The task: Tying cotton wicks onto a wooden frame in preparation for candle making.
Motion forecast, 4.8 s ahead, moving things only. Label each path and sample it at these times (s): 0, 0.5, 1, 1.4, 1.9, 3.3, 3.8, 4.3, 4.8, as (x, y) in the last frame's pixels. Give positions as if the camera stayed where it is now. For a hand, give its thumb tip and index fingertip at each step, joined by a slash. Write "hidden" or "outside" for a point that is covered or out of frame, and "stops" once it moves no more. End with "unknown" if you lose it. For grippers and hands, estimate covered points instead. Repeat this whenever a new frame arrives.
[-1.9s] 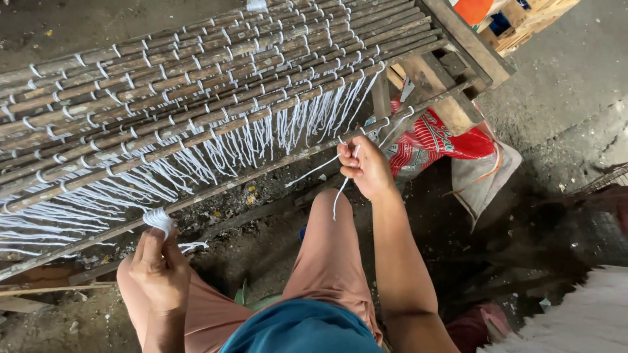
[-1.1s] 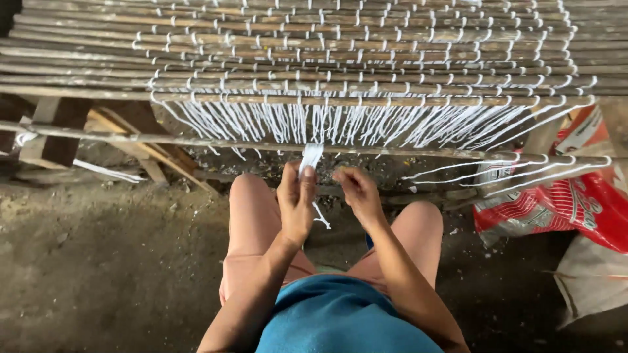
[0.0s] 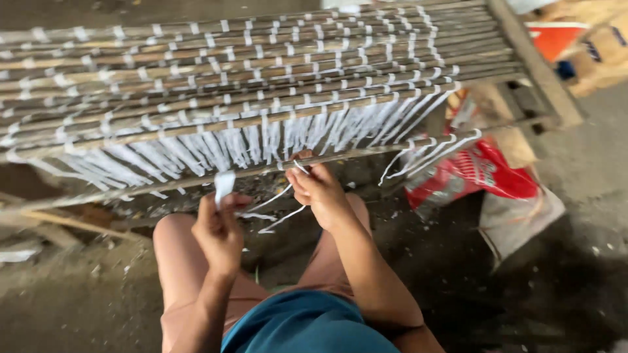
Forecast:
bundle of white cotton wicks: (225, 185) (222, 187) (224, 189) (228, 180) (227, 181) (224, 183) (231, 181) (225, 180) (209, 183)
white cotton wick: (297, 175) (368, 177) (347, 178) (344, 168) (344, 168) (344, 168) hidden hidden hidden
white cotton wick: hidden hidden hidden hidden (250, 179) (295, 179) (314, 177) (288, 181) hidden
left hand: (227, 199)/(235, 203) (225, 193)/(237, 200) (229, 198)/(236, 204) (223, 195)/(234, 191) (223, 193)/(238, 194) (221, 192)/(232, 192) (219, 201)/(228, 193) (219, 194)/(231, 193) (197, 194)/(209, 191)
right hand: (296, 172)/(293, 165) (369, 153)/(359, 161) (336, 183)/(329, 200) (249, 198)/(244, 197) (263, 181)/(257, 173) (324, 161)/(301, 180) (322, 175)/(323, 188) (279, 242)/(285, 245) (251, 177)/(248, 173)

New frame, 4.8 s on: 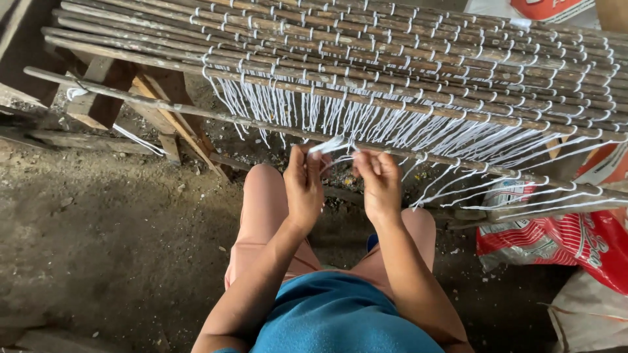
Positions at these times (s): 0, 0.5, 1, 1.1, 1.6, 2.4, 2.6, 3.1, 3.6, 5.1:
bundle of white cotton wicks: (327, 147) (317, 146) (316, 146) (316, 144) (315, 145) (319, 147) (297, 139) (285, 139) (284, 138) (245, 137)
white cotton wick: (351, 157) (353, 162) (344, 166) (351, 166) (369, 169) hidden hidden hidden hidden hidden
white cotton wick: hidden hidden hidden hidden hidden hidden (325, 150) (331, 152) (313, 154) hidden
left hand: (313, 153)/(323, 154) (312, 159)/(320, 163) (313, 159)/(318, 160) (312, 155)/(318, 157) (312, 155)/(318, 160) (309, 161)/(316, 158) (285, 145)/(294, 146) (279, 149)/(287, 148) (281, 148)/(289, 151) (242, 145)/(243, 141)
right hand: (360, 156)/(358, 152) (326, 157)/(326, 150) (344, 148)/(342, 156) (353, 148)/(341, 152) (384, 148)/(359, 162) (321, 162)/(319, 163) (324, 148)/(320, 142) (309, 142)/(307, 142) (322, 144)/(305, 149) (256, 132)/(256, 140)

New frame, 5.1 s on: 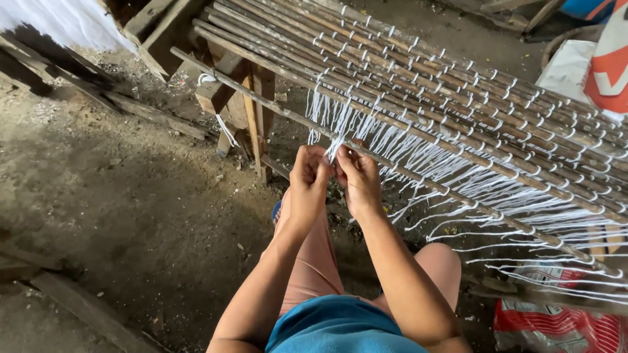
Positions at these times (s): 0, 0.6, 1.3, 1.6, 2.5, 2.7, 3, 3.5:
bundle of white cotton wicks: (333, 151) (335, 150) (330, 151) (324, 149) (312, 136) (314, 136) (310, 131) (306, 130)
white cotton wick: hidden hidden (352, 158) (344, 160) (338, 171) (345, 172) (344, 168) (337, 165)
left hand: (328, 157)/(330, 153) (329, 165)/(330, 156) (323, 161)/(324, 162) (317, 153)/(317, 154) (309, 141)/(311, 144) (310, 141)/(313, 146) (302, 135)/(306, 140) (299, 134)/(302, 140)
right hand: (340, 148)/(337, 156) (346, 148)/(341, 158) (334, 161)/(337, 149) (345, 151)/(342, 151) (351, 148)/(329, 157) (361, 150)/(333, 154) (361, 146)/(329, 156) (341, 158)/(316, 171)

